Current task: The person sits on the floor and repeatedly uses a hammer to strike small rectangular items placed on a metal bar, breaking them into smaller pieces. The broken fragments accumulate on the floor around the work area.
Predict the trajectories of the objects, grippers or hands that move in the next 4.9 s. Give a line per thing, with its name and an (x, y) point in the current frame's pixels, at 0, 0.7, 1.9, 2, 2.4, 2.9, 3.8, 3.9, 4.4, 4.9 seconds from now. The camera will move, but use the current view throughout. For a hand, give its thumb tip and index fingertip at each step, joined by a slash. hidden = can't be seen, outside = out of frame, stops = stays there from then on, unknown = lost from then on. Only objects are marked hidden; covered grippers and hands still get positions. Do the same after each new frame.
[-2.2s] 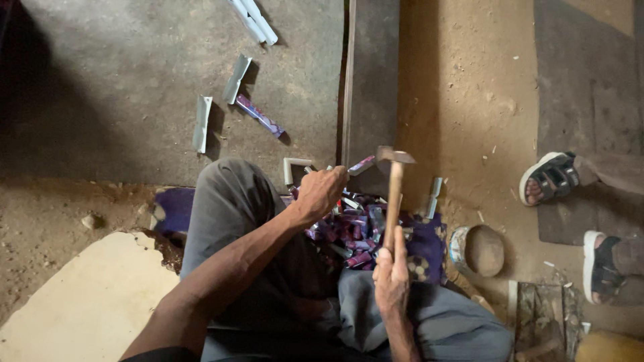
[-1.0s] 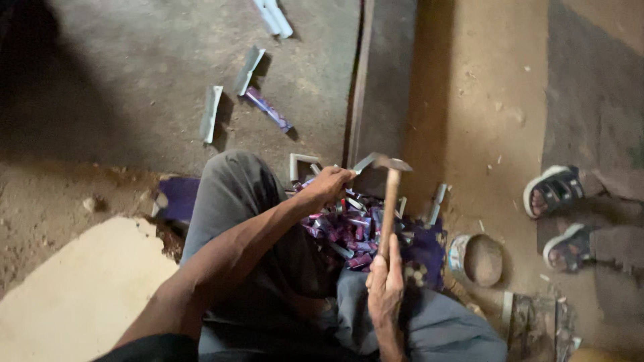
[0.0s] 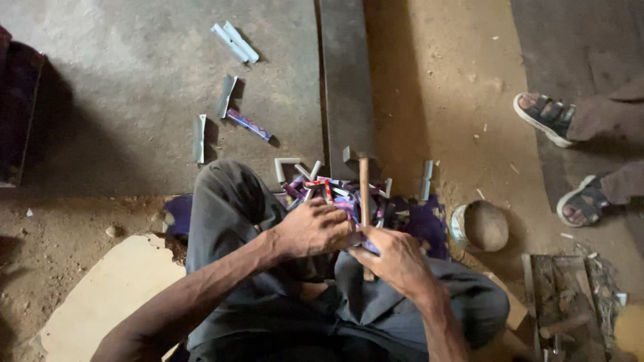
wooden-handled hammer: (364, 206) (364, 206) (395, 194) (388, 196) (384, 200) (373, 207) (380, 178) (386, 176) (381, 196) (382, 205)
purple and silver metal strip: (362, 239) (362, 250) (340, 161) (341, 163) (343, 165) (340, 160) (343, 156) stops
left hand: (345, 241)/(348, 225) (360, 267)/(366, 233) (337, 161)/(328, 178) (334, 160)/(331, 172) (334, 164)/(331, 179) (335, 169)/(333, 167) (345, 165)/(333, 167) (344, 165)/(333, 168) stops
right hand: (356, 251)/(360, 229) (357, 255)/(351, 239) (390, 248)/(407, 221) (393, 250)/(405, 221) (390, 248)/(400, 222) (382, 251)/(394, 225) (386, 220)/(392, 195) (390, 222)/(397, 197) (387, 240)/(393, 216) (384, 246)/(392, 224)

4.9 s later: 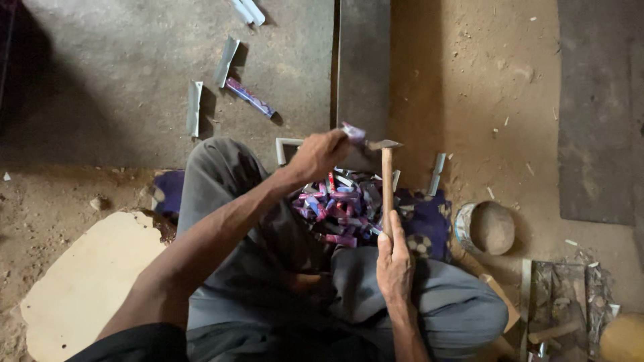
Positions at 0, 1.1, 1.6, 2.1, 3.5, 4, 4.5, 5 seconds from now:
wooden-handled hammer: (387, 193) (390, 177) (387, 159) (389, 180) (382, 190) (371, 185) (386, 180) (387, 176)
purple and silver metal strip: (352, 133) (353, 134) (351, 133) (366, 177) hidden hidden hidden hidden
purple and silver metal strip: (193, 109) (193, 109) (193, 109) (193, 109) (343, 140) (348, 144) stops
left hand: (346, 146)/(340, 144) (344, 127)/(328, 138) (342, 128)/(324, 141) (358, 185)/(341, 178) (334, 144)/(332, 138) (338, 156)/(334, 152) stops
right hand: (384, 235)/(395, 213) (385, 223)/(397, 201) (381, 205)/(391, 182) (389, 219)/(400, 197) (379, 227)/(378, 237) (375, 227)/(378, 225) (385, 222)/(380, 226) (385, 219)/(378, 225)

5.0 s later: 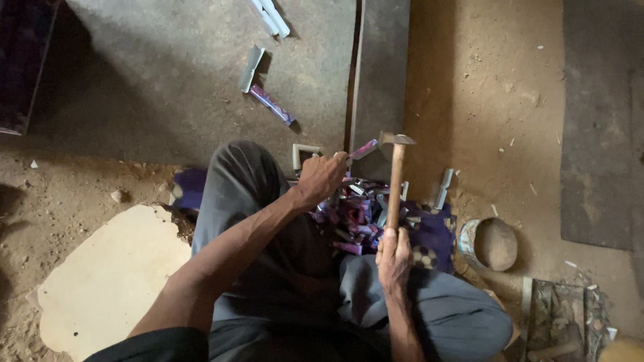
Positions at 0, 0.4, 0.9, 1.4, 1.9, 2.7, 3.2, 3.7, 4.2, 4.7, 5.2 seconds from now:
wooden-handled hammer: (394, 188) (416, 188) (385, 192) (387, 194) (377, 203) (377, 203) (377, 203) (371, 206) (414, 209) (403, 204) (394, 207)
purple and silver metal strip: (360, 152) (355, 151) (354, 154) (354, 147) (367, 216) (365, 279) (370, 255) (358, 153) (363, 154) (366, 154) (360, 151)
left hand: (347, 167)/(341, 163) (352, 153)/(349, 168) (352, 155)/(348, 171) (348, 155)/(348, 169) (350, 217)/(345, 206) (349, 276)/(366, 258) (360, 270)/(371, 262) (354, 152)/(357, 160) (356, 153)/(345, 166) (353, 157)/(352, 164) (351, 160)/(351, 158)
right hand: (390, 230)/(383, 235) (404, 232)/(393, 231) (388, 232)/(381, 238) (388, 234)/(379, 239) (387, 241)/(405, 223) (356, 286)/(348, 272) (371, 251)/(378, 236) (358, 237)/(374, 222) (404, 257)/(426, 234) (401, 250)/(414, 228) (390, 249)/(403, 229)

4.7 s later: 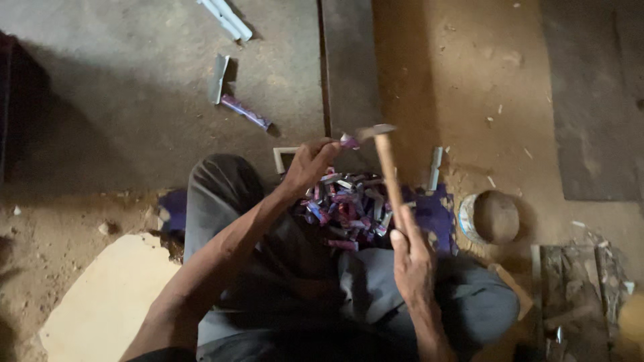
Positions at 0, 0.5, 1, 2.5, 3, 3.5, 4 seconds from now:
wooden-handled hammer: (392, 186) (385, 191) (392, 179) (390, 174) (379, 192) (390, 188) (385, 183)
purple and silver metal strip: (348, 142) (343, 140) (345, 139) (339, 138) (339, 139) (339, 129) (341, 131)
left hand: (336, 147)/(337, 154) (335, 150)/(336, 148) (339, 145)/(338, 146) (337, 147)/(329, 147) (332, 150)/(337, 149) (334, 120)/(319, 144) (337, 124)/(313, 145)
right hand: (398, 233)/(407, 208) (387, 234)/(397, 211) (394, 227)/(404, 204) (392, 223)/(400, 200) (383, 234)/(390, 212) (390, 234)/(400, 213) (386, 229)/(394, 208)

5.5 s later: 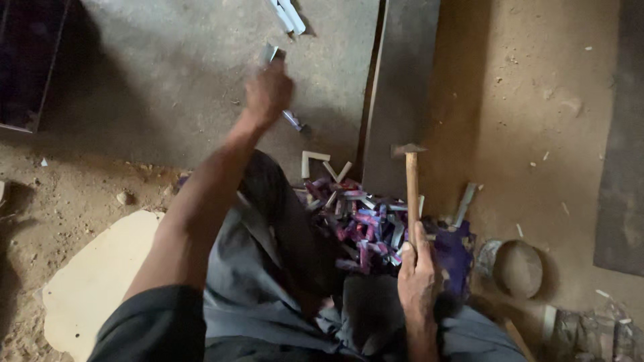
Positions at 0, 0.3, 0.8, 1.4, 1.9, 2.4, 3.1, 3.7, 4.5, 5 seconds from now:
wooden-handled hammer: (413, 200) (415, 195) (425, 214) (412, 227) (429, 224) (426, 219) (412, 223) (403, 214) stops
purple and silver metal strip: (270, 57) (274, 73) (371, 155) (374, 158) (376, 157) (377, 154) (373, 155) (368, 143) hidden hidden
left hand: (285, 74)/(283, 68) (266, 72)/(260, 66) (357, 156)/(348, 156) (368, 160)/(357, 160) (369, 162)/(359, 161) (367, 155)/(361, 162) (368, 154)/(360, 170) (349, 145)/(345, 144) (338, 206)/(345, 196) (337, 234)/(347, 219)
right hand: (408, 245)/(420, 224) (406, 244)/(418, 224) (401, 244)/(419, 224) (391, 246)/(407, 223) (401, 241)/(417, 221) (402, 237)/(416, 217) (393, 242)/(405, 221) (390, 222)/(395, 206) unknown

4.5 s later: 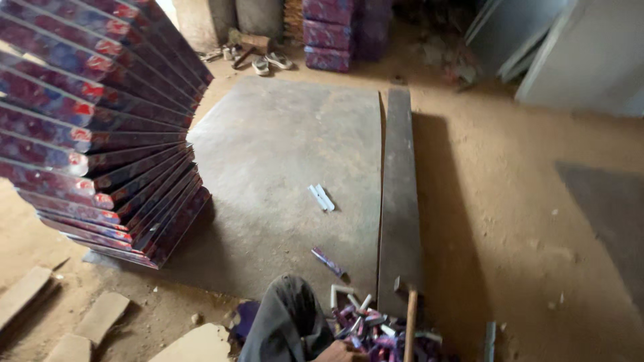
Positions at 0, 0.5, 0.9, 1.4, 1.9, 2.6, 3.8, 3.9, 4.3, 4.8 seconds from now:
wooden-handled hammer: (410, 337) (410, 337) (410, 337) (411, 345) (445, 345) (457, 347) (415, 355) (415, 355) (415, 355) outside
purple and silver metal strip: hidden hidden outside (387, 311) (397, 310) (395, 300) outside outside outside (397, 304)
left hand: outside/(374, 352) outside outside (377, 312)/(376, 331) (392, 309)/(388, 327) (390, 307)/(390, 306) outside outside outside (389, 311)/(387, 311)

